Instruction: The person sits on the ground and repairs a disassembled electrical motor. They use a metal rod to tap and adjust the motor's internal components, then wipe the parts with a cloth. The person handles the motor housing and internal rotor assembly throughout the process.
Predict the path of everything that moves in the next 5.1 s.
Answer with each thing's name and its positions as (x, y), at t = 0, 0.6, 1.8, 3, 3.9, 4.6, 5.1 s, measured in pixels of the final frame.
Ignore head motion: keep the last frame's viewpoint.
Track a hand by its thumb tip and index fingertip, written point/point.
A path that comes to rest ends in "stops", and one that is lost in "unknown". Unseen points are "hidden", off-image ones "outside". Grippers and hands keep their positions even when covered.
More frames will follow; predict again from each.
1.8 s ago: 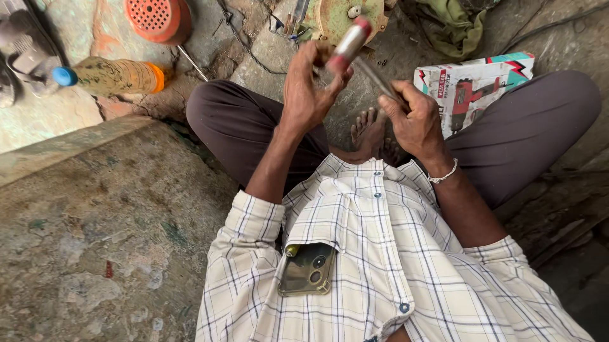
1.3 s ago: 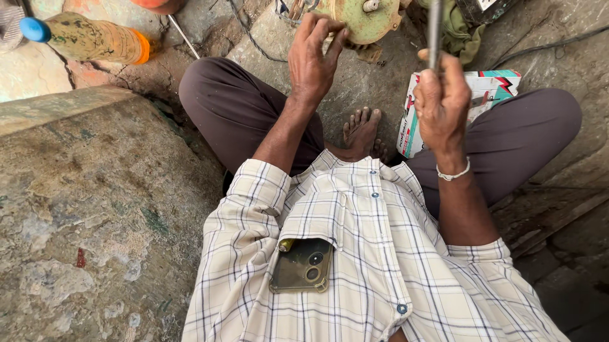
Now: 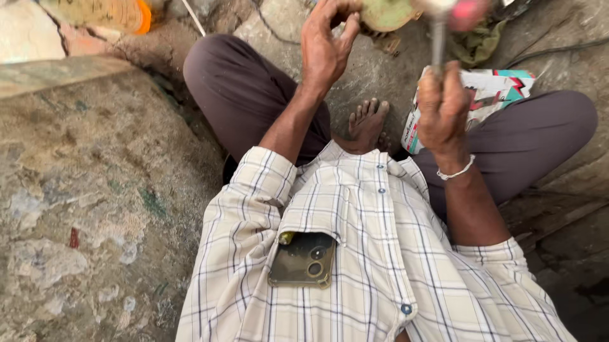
small mallet with red-tipped head and metal handle: (439, 38) (536, 14) (524, 81) (394, 40) (380, 6) (408, 45) (408, 45)
olive green cloth rag: (476, 42) (476, 42) (476, 42) (476, 42) (476, 42) (504, 29) (589, 2)
left hand: (350, 18)/(351, 11) (350, 20)/(350, 11) (349, 19)/(349, 9) (347, 28)/(348, 21) (327, 18)/(325, 14) (340, 27)/(338, 21) unknown
right hand: (431, 79)/(430, 85) (495, 44)/(474, 56) (511, 85)/(488, 95) (407, 76)/(424, 65) (404, 52)/(411, 38) (466, 22)/(465, 33) outside

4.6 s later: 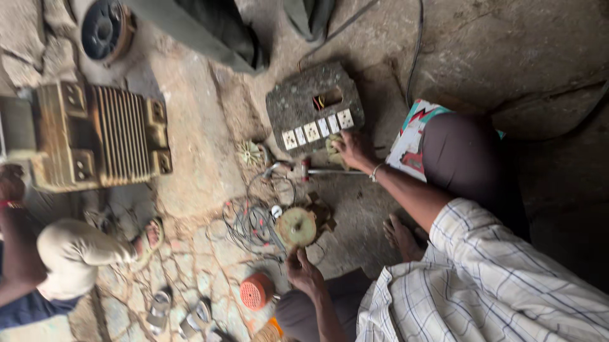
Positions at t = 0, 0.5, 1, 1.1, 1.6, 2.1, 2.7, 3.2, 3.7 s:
olive green cloth rag: (336, 145) (326, 121) (289, 109) (280, 127) (291, 135) (293, 163) (298, 140) (293, 215) (346, 219)
left hand: (296, 248)/(294, 243) (81, 109)/(86, 106) (293, 130)/(290, 126) (281, 117)/(275, 116) (260, 153)/(281, 136) (260, 167)/(273, 149) (309, 160)/(306, 142) (322, 172)/(305, 160) (352, 192)/(331, 180)
right hand: (334, 144)/(343, 141) (325, 101)/(322, 121) (291, 82)/(287, 105) (286, 75)/(284, 99) (296, 101)/(299, 119) (284, 177)/(273, 136) (290, 126)/(288, 144) (296, 200)/(300, 190) (334, 184)/(327, 190)

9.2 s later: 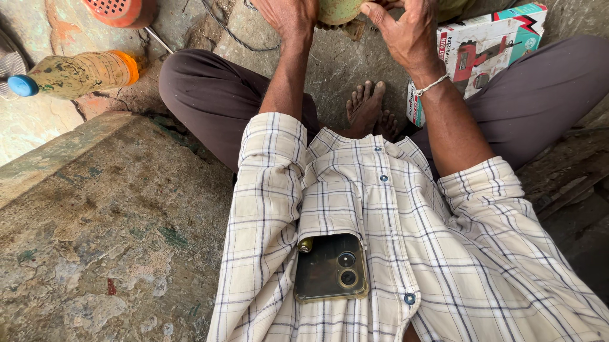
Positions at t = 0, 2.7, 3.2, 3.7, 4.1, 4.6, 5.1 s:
right hand: (369, 6)/(386, 2) outside outside outside outside outside outside

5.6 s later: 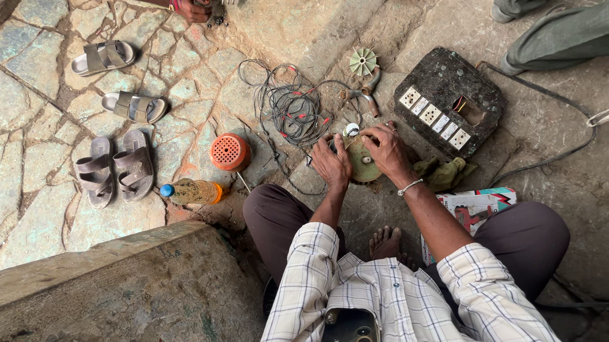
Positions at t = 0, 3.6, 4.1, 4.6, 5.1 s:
left hand: (338, 136)/(332, 140) (341, 179)/(329, 167) (346, 177)/(337, 172) (348, 177)/(335, 169) (349, 177)/(333, 167)

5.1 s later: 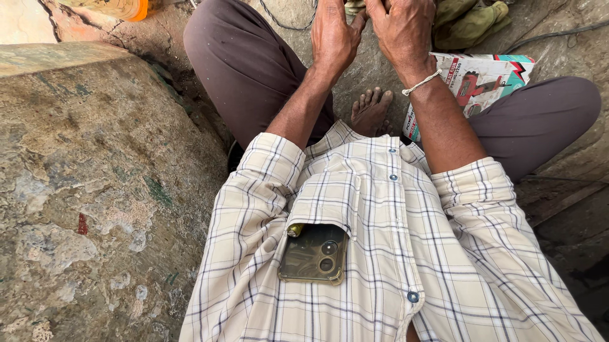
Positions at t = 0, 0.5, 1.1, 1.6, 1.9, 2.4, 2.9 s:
left hand: (366, 12)/outside (367, 12)/outside (369, 10)/outside (371, 4)/outside outside outside (433, 66)/(442, 75)
right hand: outside/(383, 11) outside/(383, 4) outside outside outside (369, 123)/(362, 108) (382, 311)/(367, 302)

